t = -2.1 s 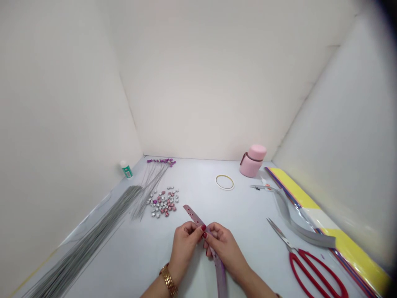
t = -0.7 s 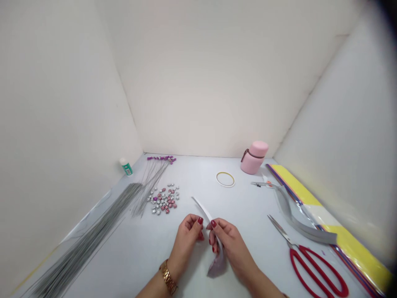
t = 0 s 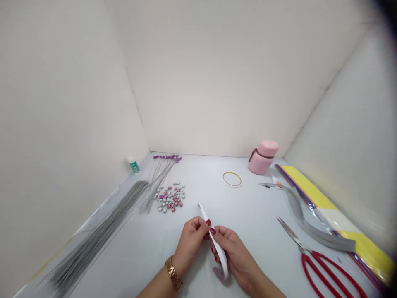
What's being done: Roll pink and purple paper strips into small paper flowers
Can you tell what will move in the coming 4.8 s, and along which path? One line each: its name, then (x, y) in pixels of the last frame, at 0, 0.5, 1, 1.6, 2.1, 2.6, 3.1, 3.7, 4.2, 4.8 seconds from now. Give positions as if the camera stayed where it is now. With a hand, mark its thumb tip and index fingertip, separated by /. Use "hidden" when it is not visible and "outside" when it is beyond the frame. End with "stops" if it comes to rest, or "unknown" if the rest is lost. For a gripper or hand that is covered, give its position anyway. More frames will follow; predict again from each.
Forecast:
bundle of pink and purple paper strips: (218, 247) (219, 242) (216, 239) (223, 238) (258, 219) (277, 210) (278, 213) stops
single purple paper strip: hidden hidden hidden (209, 230) (191, 237) (193, 246) (198, 234) (205, 223) (231, 249) (217, 258)
left hand: (210, 220)/(208, 233) (210, 221)/(210, 229) (212, 222)/(210, 234) (210, 220)/(212, 232) (186, 208)/(187, 214) (192, 213)/(193, 220) (199, 214)/(198, 210) (194, 218)/(193, 222) (202, 227)/(197, 234) (226, 241)/(223, 247)
right hand: (212, 227)/(212, 239) (216, 230)/(219, 240) (212, 229)/(214, 236) (217, 224)/(217, 229) (254, 206)/(255, 211) (268, 202)/(283, 196) (205, 253)/(204, 253) (229, 221)/(224, 222) (237, 213)/(234, 210) (225, 223)/(217, 221)

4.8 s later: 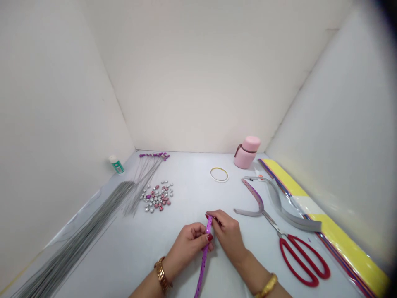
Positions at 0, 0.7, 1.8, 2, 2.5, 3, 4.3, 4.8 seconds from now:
single purple paper strip: (205, 252) (198, 244) (199, 253) (197, 253) (207, 223) (192, 249) (212, 250) (204, 232)
left hand: (214, 236)/(210, 241) (206, 224)/(201, 230) (210, 235)/(203, 239) (209, 233)/(204, 232) (202, 229)/(210, 221) (194, 219)/(201, 215) (207, 226)/(209, 227) (193, 214)/(193, 217)
right hand: (213, 217)/(205, 217) (209, 218)/(210, 226) (215, 218)/(206, 214) (212, 218)/(208, 218) (211, 216)/(210, 217) (210, 222)/(206, 225) (204, 220)/(204, 223) (204, 230)/(196, 230)

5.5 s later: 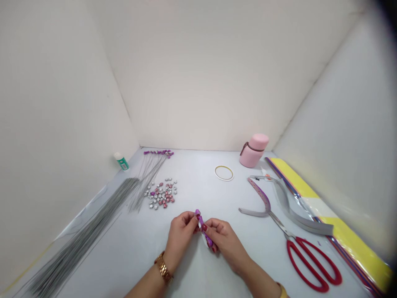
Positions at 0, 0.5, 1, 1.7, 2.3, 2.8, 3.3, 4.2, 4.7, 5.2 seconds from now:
single purple paper strip: (205, 233) (209, 232) (212, 235) (212, 217) (218, 212) (211, 211) stops
left hand: (200, 215)/(200, 224) (205, 225)/(210, 233) (207, 229)/(211, 240) (208, 229)/(213, 241) (210, 231)/(213, 242) (209, 228)/(213, 244) (207, 226)/(213, 234) (207, 229)/(213, 233) stops
right hand: (203, 224)/(203, 234) (206, 220)/(207, 219) (212, 216)/(211, 221) (210, 217)/(213, 229) (214, 213)/(212, 221) (214, 213)/(212, 225) (210, 216)/(213, 227) stops

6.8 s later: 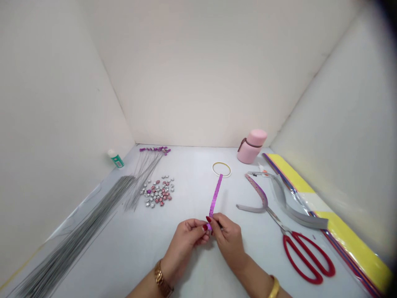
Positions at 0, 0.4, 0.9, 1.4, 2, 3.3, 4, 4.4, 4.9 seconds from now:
single purple paper strip: (213, 204) (213, 209) (219, 202) (210, 206) (208, 206) (190, 211) (180, 219) (182, 219) (202, 223)
left hand: (210, 226)/(212, 229) (206, 224)/(210, 225) (209, 226)/(211, 230) (203, 222)/(205, 227) (205, 226)/(209, 230) (201, 217)/(199, 218) (199, 215)/(201, 221) (204, 235)/(213, 230) (203, 220)/(203, 224)
right hand: (209, 219)/(209, 228) (209, 215)/(211, 228) (210, 217)/(212, 230) (207, 215)/(208, 224) (210, 214)/(209, 224) (204, 219)/(202, 222) (205, 218)/(205, 224) (207, 217)/(208, 223) (204, 222)/(204, 227)

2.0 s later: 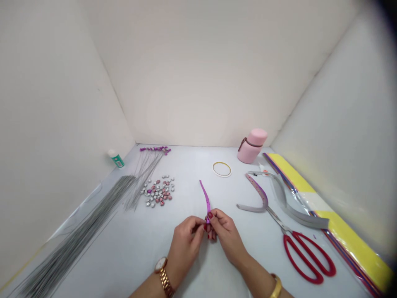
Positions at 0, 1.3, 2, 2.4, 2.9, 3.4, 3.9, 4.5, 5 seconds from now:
single purple paper strip: (208, 206) (190, 210) (180, 219) (182, 218) (203, 223) (199, 221) stops
left hand: (205, 225)/(210, 230) (201, 216)/(199, 218) (199, 215)/(202, 221) (205, 234)/(213, 229) (203, 220)/(203, 224) (200, 216)/(203, 224) (202, 219)/(203, 224) stops
right hand: (210, 214)/(209, 224) (204, 218)/(203, 222) (205, 218)/(205, 224) (207, 217)/(208, 223) (204, 222)/(204, 227) (205, 221)/(206, 226) stops

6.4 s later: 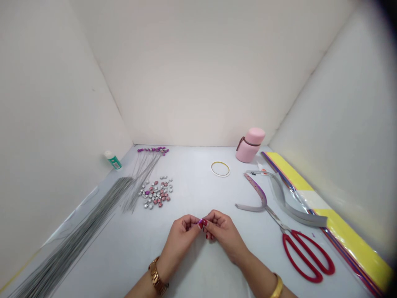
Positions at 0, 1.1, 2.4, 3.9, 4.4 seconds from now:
single purple paper strip: (201, 223) (190, 214) (198, 213) (203, 221) (203, 222)
left hand: (204, 221)/(204, 227) (197, 225)/(205, 220) (199, 216)/(199, 219) (203, 222)/(206, 222) (202, 220)/(204, 221)

